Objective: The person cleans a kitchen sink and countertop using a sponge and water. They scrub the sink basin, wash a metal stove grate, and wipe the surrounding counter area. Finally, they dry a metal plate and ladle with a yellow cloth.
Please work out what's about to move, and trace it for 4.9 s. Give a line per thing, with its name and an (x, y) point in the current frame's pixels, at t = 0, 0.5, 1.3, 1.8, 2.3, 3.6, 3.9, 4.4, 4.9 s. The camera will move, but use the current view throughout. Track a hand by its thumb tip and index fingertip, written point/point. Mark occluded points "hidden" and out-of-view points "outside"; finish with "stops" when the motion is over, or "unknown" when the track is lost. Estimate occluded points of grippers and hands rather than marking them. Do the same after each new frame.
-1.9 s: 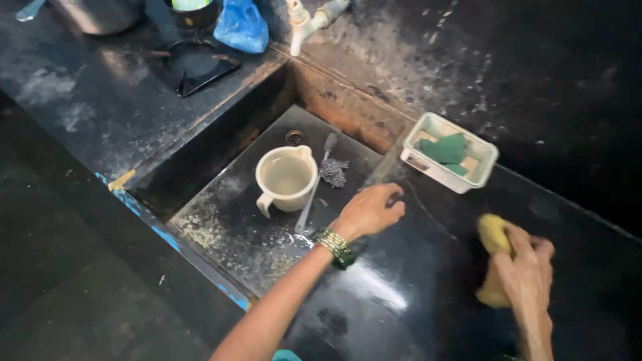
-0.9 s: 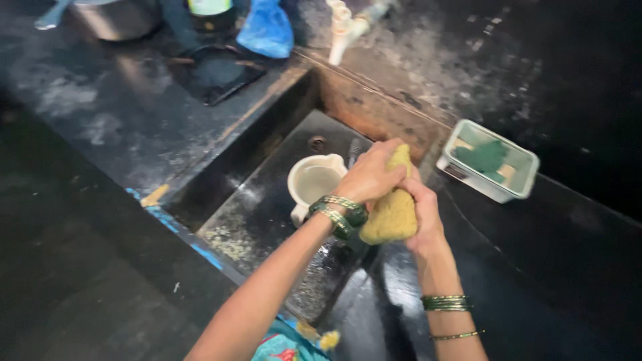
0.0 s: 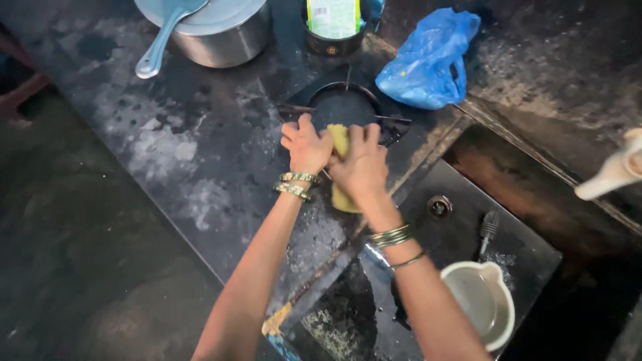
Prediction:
yellow sponge cloth: (342, 168) (365, 179) outside outside outside outside outside outside outside
black square stove grate: (344, 118) (338, 138) (572, 320) outside outside outside outside outside outside
left hand: (325, 132)/(307, 113) (304, 113)/(297, 108) (624, 229)/(623, 255) outside outside outside outside outside outside
right hand: (329, 156)/(350, 132) (354, 158)/(368, 145) outside outside outside outside outside outside outside

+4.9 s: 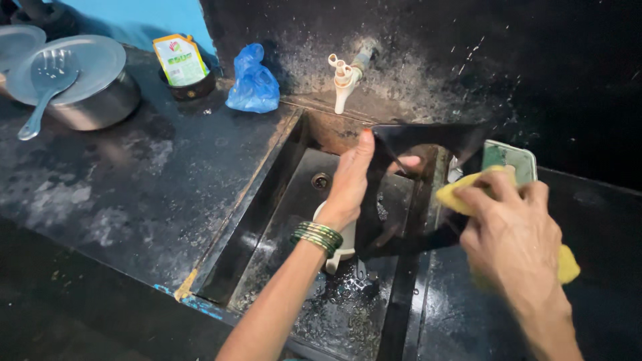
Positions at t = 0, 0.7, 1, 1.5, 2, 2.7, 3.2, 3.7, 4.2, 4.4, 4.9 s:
yellow sponge cloth: (502, 221) (406, 275) (443, 287) (460, 257) (522, 233) (488, 200) (492, 217) (468, 202) (505, 207) (478, 208) (386, 243)
black square stove grate: (421, 189) (401, 176) (409, 171) (404, 176) (400, 170) (385, 175) (381, 174) (382, 180) (414, 204) (428, 191) (396, 200)
left hand: (363, 133)/(405, 147) (335, 133)/(371, 136) (331, 131)/(368, 134) (328, 132)/(366, 138) (325, 118)/(364, 126) (310, 121)/(349, 131) (298, 126)/(337, 135) (306, 131)/(347, 142) (339, 129)/(364, 144) (365, 140)/(368, 141) (395, 168)/(401, 173)
right hand: (478, 223)/(461, 195) (403, 268)/(399, 236) (442, 281)/(439, 245) (461, 258)/(456, 231) (536, 219)/(531, 200) (493, 200)/(478, 179) (489, 207)/(483, 186) (446, 171)/(462, 163) (466, 188)/(467, 159) (443, 189)/(451, 181) (366, 250)/(389, 224)

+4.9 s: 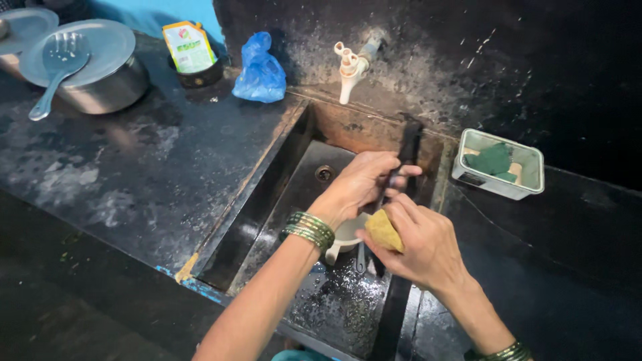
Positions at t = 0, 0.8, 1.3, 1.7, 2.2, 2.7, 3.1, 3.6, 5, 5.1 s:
yellow sponge cloth: (384, 232) (445, 190) (394, 223) (409, 272) (443, 242) (412, 303) (484, 337) (619, 356) stops
black square stove grate: (397, 191) (394, 197) (390, 181) (396, 175) (400, 180) (413, 192) (434, 181) (526, 207) outside outside
left hand: (399, 159)/(404, 164) (390, 164)/(403, 168) (389, 154)/(398, 163) (366, 147)/(382, 150) (371, 150)/(387, 151) (390, 161)/(407, 163) (415, 149)/(431, 150) (526, 152)/(528, 158) outside outside
right hand: (364, 237)/(388, 213) (440, 150)/(445, 144) (375, 189)/(382, 172) (396, 248)/(395, 231) (438, 212)/(443, 201) (402, 266)/(407, 249) (455, 283)/(465, 261) (573, 266)/(579, 247) outside outside

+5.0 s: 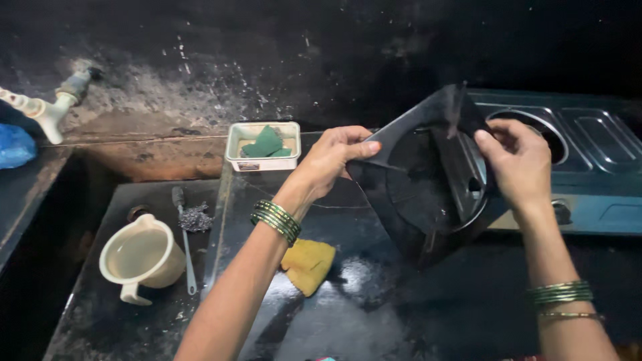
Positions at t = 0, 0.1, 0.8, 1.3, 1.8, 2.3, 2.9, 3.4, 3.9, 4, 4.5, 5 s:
black square stove grate: (433, 178) (441, 171) (549, 141) (555, 148) (548, 150) (562, 147) (556, 147) (553, 143) (547, 148) (548, 150) (545, 137) (545, 137)
left hand: (379, 145)/(383, 148) (387, 138)/(390, 142) (516, 139)/(508, 146) (525, 157)/(522, 160) (516, 171)/(502, 174) (553, 177)/(534, 153) (542, 174)/(528, 153) (530, 171)/(517, 151) (523, 179)/(513, 163) (525, 184)/(517, 165) (474, 151)/(469, 133) (437, 138)/(433, 136)
right hand: (478, 137)/(486, 123) (486, 140)/(499, 115) (589, 183)/(567, 152) (598, 182)/(574, 160) (581, 190)/(555, 172) (579, 195)/(563, 171) (572, 197)/(553, 175) (556, 196)/(543, 176) (552, 200)/(539, 179) (549, 203)/(538, 184) (483, 171)/(486, 147) (444, 179)/(437, 142)

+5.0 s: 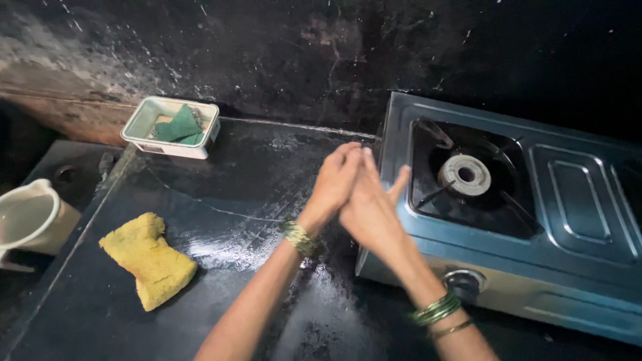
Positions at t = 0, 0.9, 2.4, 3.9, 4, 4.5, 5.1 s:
yellow sponge cloth: (147, 260) (147, 260) (20, 226) outside outside stops
left hand: (356, 149)/(362, 144) (226, 183)/(221, 188) (31, 227)/(40, 201) outside outside outside outside
right hand: (347, 200)/(349, 155) (238, 229)/(240, 196) (68, 234)/(76, 200) outside outside outside outside

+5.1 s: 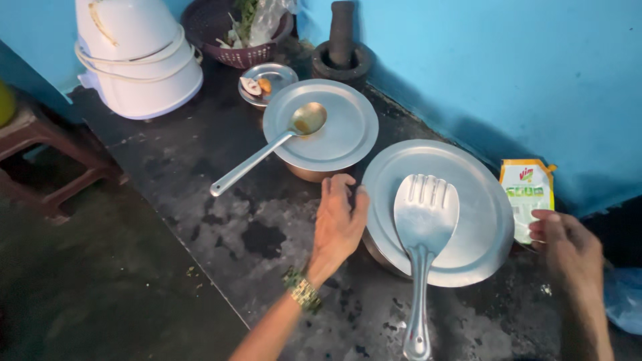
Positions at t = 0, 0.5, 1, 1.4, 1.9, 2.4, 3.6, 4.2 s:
left hand: (364, 191)/(353, 181) (441, 227)/(440, 203) outside unknown
right hand: (553, 214)/(536, 214) (534, 260)/(535, 246) outside outside outside unknown

